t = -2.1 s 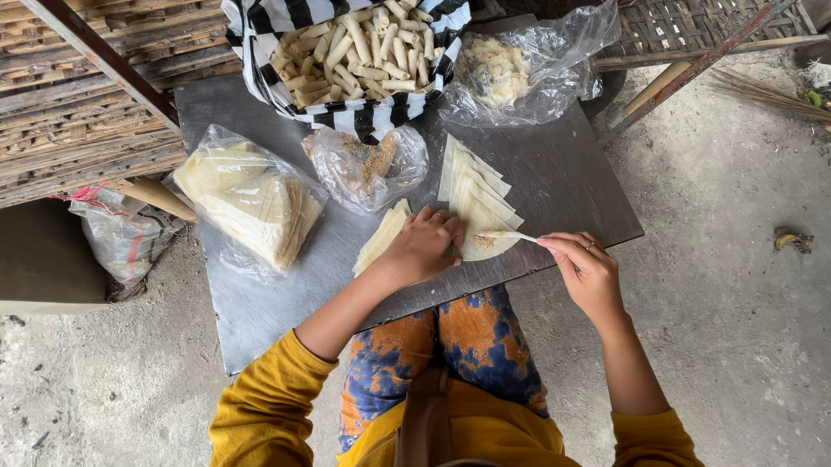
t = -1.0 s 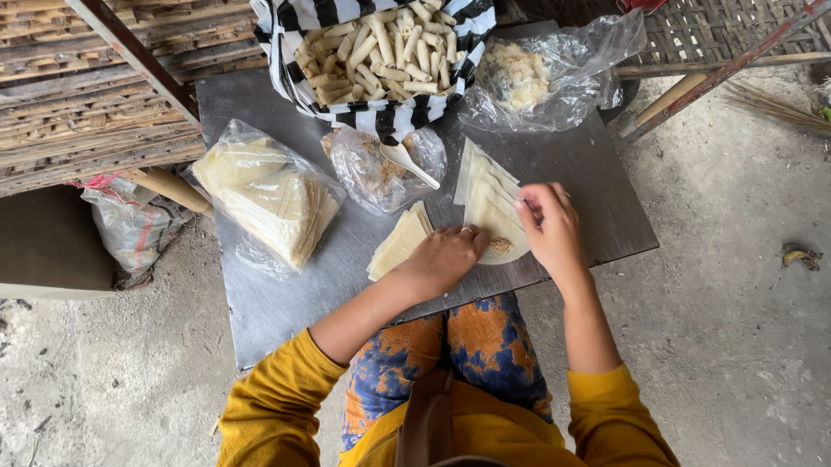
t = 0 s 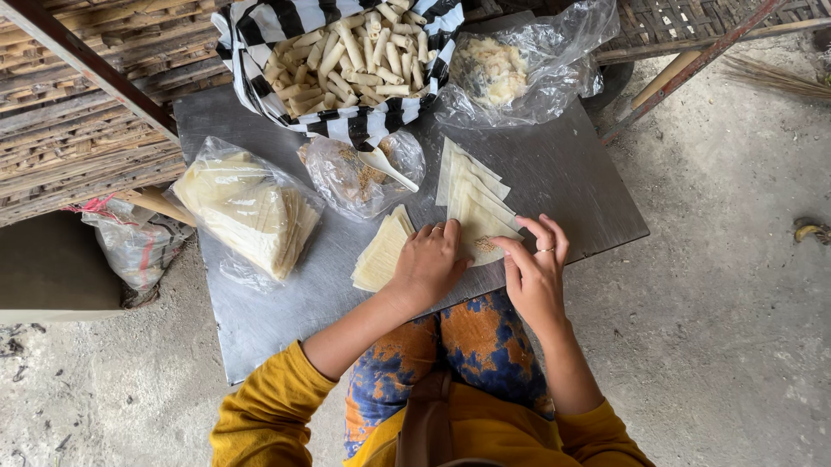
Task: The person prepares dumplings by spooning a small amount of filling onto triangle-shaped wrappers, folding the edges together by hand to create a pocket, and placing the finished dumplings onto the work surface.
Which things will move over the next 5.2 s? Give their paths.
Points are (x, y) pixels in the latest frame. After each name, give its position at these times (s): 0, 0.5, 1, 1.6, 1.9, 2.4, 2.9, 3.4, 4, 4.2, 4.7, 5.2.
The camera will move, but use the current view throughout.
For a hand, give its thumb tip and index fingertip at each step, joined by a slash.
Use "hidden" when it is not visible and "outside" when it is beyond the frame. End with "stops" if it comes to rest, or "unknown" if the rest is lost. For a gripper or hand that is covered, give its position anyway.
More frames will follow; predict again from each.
left hand: (467, 263)/(449, 237) (469, 269)/(447, 237) (469, 264)/(446, 235) (466, 265)/(448, 243) (465, 261)/(450, 245) (461, 256)/(457, 238) (478, 278)/(474, 245) (470, 264)/(473, 255) (470, 257)/(471, 244) (470, 255)/(474, 246) (473, 250)/(467, 244) (471, 258)/(463, 248)
right hand: (507, 250)/(494, 241) (494, 254)/(479, 245) (513, 249)/(492, 239) (537, 251)/(527, 241) (510, 246)/(521, 241) (518, 248)/(528, 238) (503, 255)/(511, 241) (501, 255)/(496, 239) (481, 267)/(483, 234) (482, 265)/(484, 233) (485, 241)/(487, 222) (485, 252)/(486, 241)

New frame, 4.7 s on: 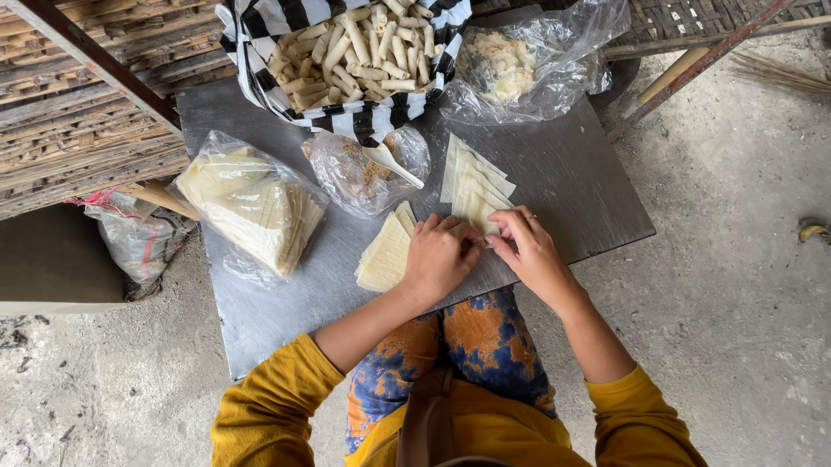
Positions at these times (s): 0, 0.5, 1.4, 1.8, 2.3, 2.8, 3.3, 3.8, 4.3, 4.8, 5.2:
triangular dumpling wrapper: (483, 231) (482, 231) (479, 228) (477, 224) (475, 218) (479, 222) (480, 225) (504, 188) hidden hidden hidden
left hand: (479, 247)/(473, 241) (477, 255)/(469, 245) (474, 234)/(470, 227) (466, 225)/(456, 214) (467, 232)/(458, 213) (467, 233)/(463, 207) (466, 234)/(460, 208) (465, 240)/(465, 219) (468, 234)/(451, 219) (467, 235)/(458, 227) (468, 237)/(460, 230)
right hand: (491, 239)/(494, 219) (491, 250)/(492, 238) (491, 234)/(489, 226) (502, 241)/(486, 223) (500, 224)/(484, 209) (514, 228)/(488, 216) (522, 236)/(492, 215) (501, 189)/(504, 168) (392, 143)/(414, 138) (408, 160)/(407, 154) (413, 152)/(413, 149)

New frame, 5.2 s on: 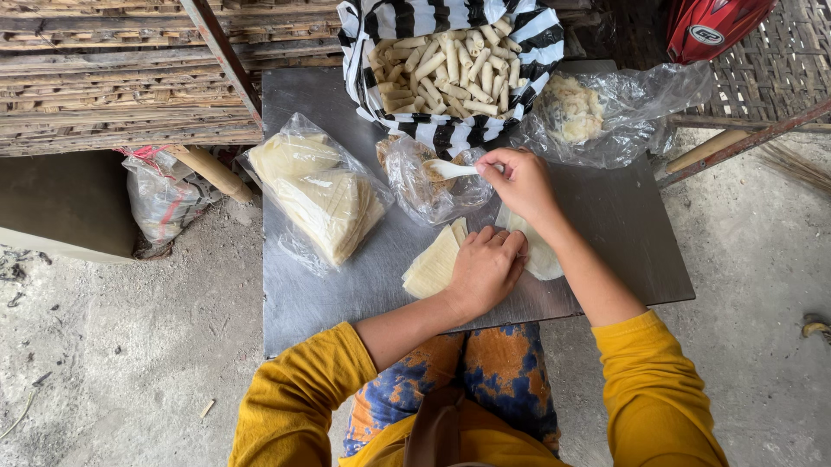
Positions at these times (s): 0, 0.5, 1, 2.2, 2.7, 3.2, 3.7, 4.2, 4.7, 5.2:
white plastic spoon: (453, 170) (528, 202) (566, 256) (453, 173) stops
left hand: (522, 261)/(516, 252) (516, 260)/(511, 242) (517, 265)/(515, 241) (521, 272)/(526, 248) (524, 267)/(535, 260) (525, 257)/(526, 251) (526, 251)/(525, 249) (527, 250)/(525, 244) (528, 249)/(523, 241) (525, 251)/(514, 241)
right hand: (480, 169)/(479, 166) (561, 209)/(558, 207) (596, 268)/(599, 259) (571, 240)/(582, 233) (546, 263)/(556, 246) (537, 278)/(542, 257) (549, 250)/(545, 244) (535, 248)/(536, 243) (540, 246)/(543, 239) (544, 249)/(544, 244)

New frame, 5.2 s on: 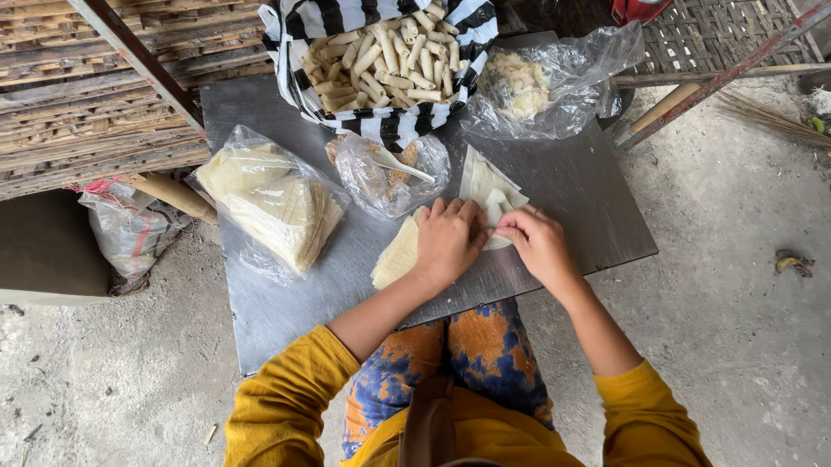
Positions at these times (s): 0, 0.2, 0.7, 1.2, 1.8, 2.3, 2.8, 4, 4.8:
triangular dumpling wrapper: (495, 221) (495, 221) (492, 213) (491, 215) (493, 200) (492, 214) (477, 48) hidden hidden
left hand: (486, 233)/(475, 225) (479, 226)/(476, 209) (470, 227)/(474, 210) (474, 222)/(472, 204) (475, 230)/(470, 208) (490, 214)/(482, 203) (499, 245)/(487, 232) (483, 236)/(468, 222) (482, 233)/(471, 220)
right hand: (505, 229)/(504, 224) (524, 253)/(501, 226) (522, 238)/(503, 213) (509, 232)/(503, 217) (513, 206)/(502, 180) (506, 220)/(502, 210) (489, 80)/(496, 61) (449, 144)/(428, 146) (416, 158)/(413, 144)

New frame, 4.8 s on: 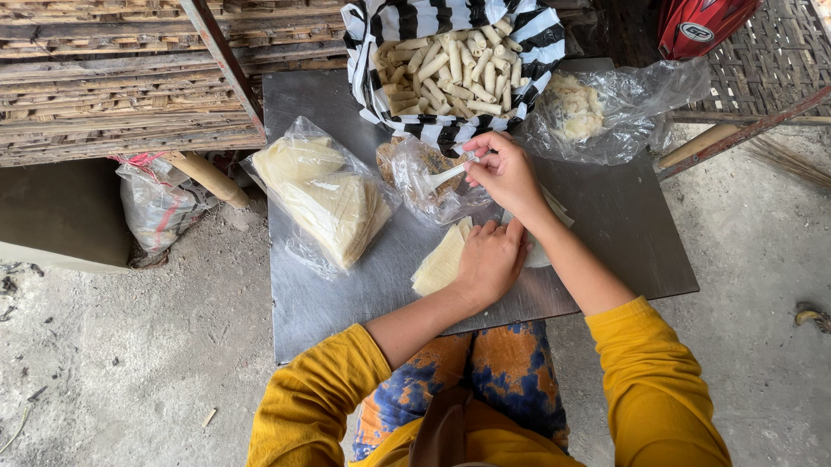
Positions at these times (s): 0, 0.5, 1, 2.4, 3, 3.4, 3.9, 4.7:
white plastic spoon: (447, 174) (462, 160) (491, 170) (495, 175) (448, 176) stops
triangular dumpling wrapper: (536, 252) (536, 252) (536, 252) (536, 252) (548, 235) (550, 235) (548, 230) (548, 239)
left hand: (526, 246)/(516, 232) (526, 251)/(516, 232) (522, 251)/(518, 231) (516, 250)/(512, 228) (533, 265)/(529, 229) (521, 265)/(527, 242) (526, 234)/(523, 228) (525, 242)/(522, 236)
right hand: (467, 165)/(466, 151) (494, 153)/(489, 149) (534, 169)/(528, 163) (537, 187)/(536, 179) (562, 243)/(579, 238) (547, 253)/(555, 239) (542, 235)/(548, 226) (543, 240)/(549, 233)

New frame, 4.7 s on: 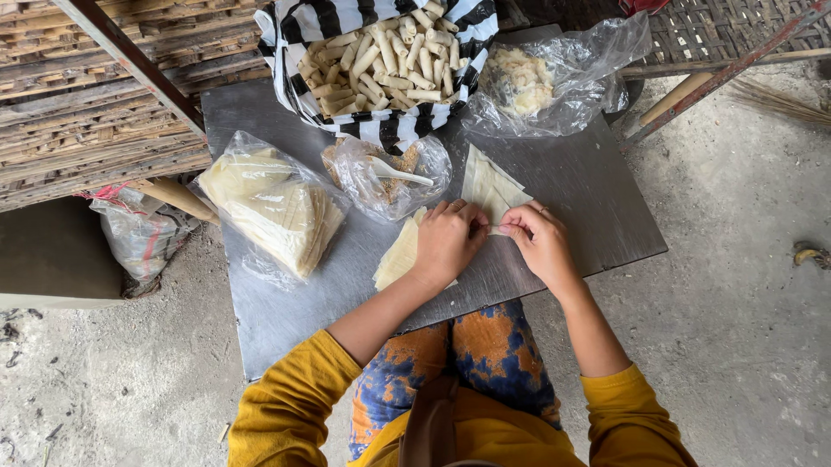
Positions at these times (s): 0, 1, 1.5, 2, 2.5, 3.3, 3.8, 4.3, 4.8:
white plastic spoon: (400, 174) (400, 174) (400, 174) (400, 174) (400, 174) (423, 155) (391, 189) (422, 163) (513, 207)
triangular dumpling wrapper: (497, 226) (498, 242) (493, 212) (520, 151) hidden hidden hidden hidden hidden
left hand: (483, 230)/(480, 224) (488, 246)/(478, 228) (470, 219)/(468, 205) (485, 238)/(488, 219) (482, 236)/(463, 218) (473, 233)/(464, 216) (474, 233)/(467, 212) (472, 232)/(467, 221) (468, 234)/(463, 215)
right hand: (502, 225)/(507, 218) (519, 260)/(507, 241) (527, 213)/(500, 172) (526, 164)/(538, 148) (418, 151)/(424, 147) (441, 166)/(445, 162) (410, 189)/(412, 188) (461, 154)/(460, 154) (552, 215)/(552, 212)

